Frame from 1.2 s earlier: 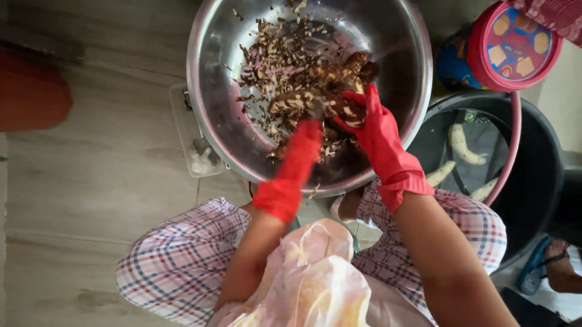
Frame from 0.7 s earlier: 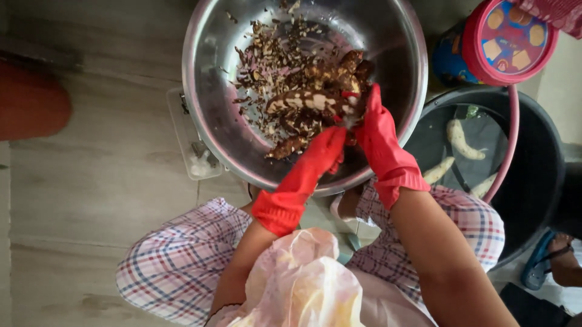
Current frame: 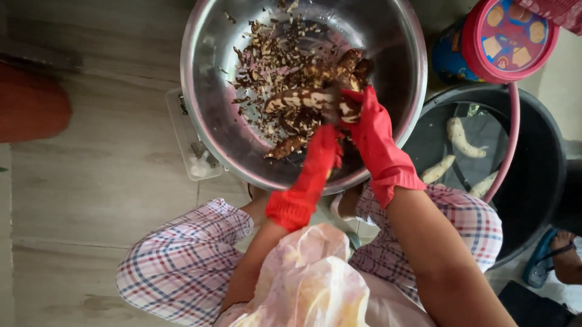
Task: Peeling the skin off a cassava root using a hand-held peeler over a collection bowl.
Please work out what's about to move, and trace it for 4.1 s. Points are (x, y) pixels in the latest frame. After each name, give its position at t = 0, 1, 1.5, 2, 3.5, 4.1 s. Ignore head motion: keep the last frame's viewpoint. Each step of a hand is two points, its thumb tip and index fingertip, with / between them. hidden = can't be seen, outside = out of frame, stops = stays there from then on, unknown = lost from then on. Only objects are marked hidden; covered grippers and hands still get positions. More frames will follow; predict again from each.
long partly peeled cassava root: (311, 102) (308, 105) (309, 108) (313, 107) (317, 105) (318, 118)
yellow-handled peeler: (332, 125) (318, 127) (298, 122) (328, 132) (311, 134) (291, 139)
left hand: (336, 133)/(342, 142) (319, 134)/(322, 137) (312, 124)/(313, 137) (327, 129)/(326, 141) (317, 129)/(325, 139) (296, 133)/(303, 144)
right hand: (366, 87)/(348, 91) (325, 121)/(330, 95) (321, 122)/(324, 94) (353, 79)/(326, 92) (341, 100)/(336, 95) (337, 118)/(336, 102)

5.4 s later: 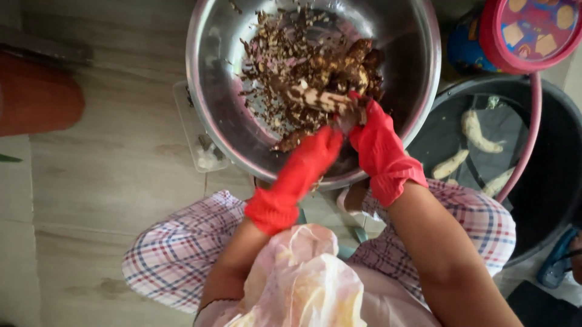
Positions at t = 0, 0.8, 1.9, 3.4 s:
long partly peeled cassava root: (323, 100) (324, 107) (322, 85) (306, 88)
yellow-handled peeler: (338, 129) (286, 108) (322, 106) (271, 126)
left hand: (337, 133)/(331, 142) (294, 109)/(295, 122) (326, 114)/(327, 124) (318, 159)/(320, 163)
right hand: (348, 109)/(340, 99) (358, 113)/(352, 117) (370, 99)/(365, 98) (340, 117)/(337, 124)

